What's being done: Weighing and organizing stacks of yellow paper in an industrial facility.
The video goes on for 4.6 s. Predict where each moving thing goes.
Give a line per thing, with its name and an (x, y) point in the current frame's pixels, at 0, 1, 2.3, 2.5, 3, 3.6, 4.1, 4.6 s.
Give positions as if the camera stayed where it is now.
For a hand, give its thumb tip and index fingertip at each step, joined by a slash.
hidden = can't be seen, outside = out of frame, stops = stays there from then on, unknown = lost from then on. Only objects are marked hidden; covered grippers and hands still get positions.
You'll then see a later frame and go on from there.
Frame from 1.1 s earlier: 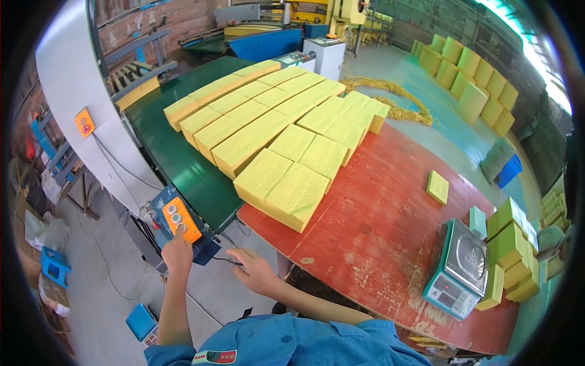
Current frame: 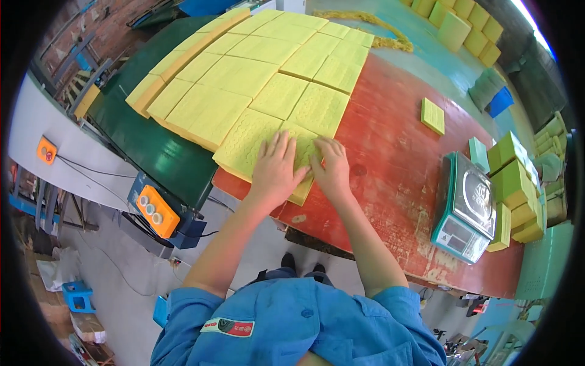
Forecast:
stack of yellow paper: (297, 163) (365, 226) (490, 191) stops
stack of yellow paper: (319, 109) (319, 109) (319, 109) (308, 110) (352, 155) (344, 236) (373, 264) (509, 184)
left hand: (302, 169)/(292, 140) (359, 224)/(354, 197) (474, 205)/(481, 179) (383, 134)/(361, 105) (342, 180)/(349, 143) (329, 255)/(323, 243) (368, 283)/(363, 269) (512, 180)/(503, 170)
right hand: (320, 159)/(322, 143) (379, 269)/(375, 249) (499, 209)/(502, 197) (472, 205)/(473, 194) (369, 141)/(367, 121) (365, 230)/(372, 211) (411, 267)/(403, 255) (515, 199)/(506, 189)

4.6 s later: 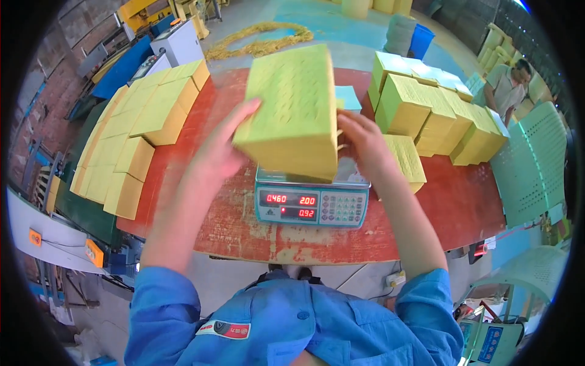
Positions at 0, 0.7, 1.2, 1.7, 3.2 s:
stack of yellow paper: (317, 137) (317, 137) (317, 137) (315, 161) (316, 156)
stack of yellow paper: (291, 112) (316, 98) (312, 100) stops
left hand: (251, 110)/(267, 105) (297, 79)/(301, 92) (275, 86)/(293, 94) (288, 109)/(301, 110) (251, 162)/(258, 155)
right hand: (340, 121)/(328, 118) (350, 115)/(339, 114) (363, 112)/(353, 112) (354, 111)/(344, 109) (362, 223)/(352, 216)

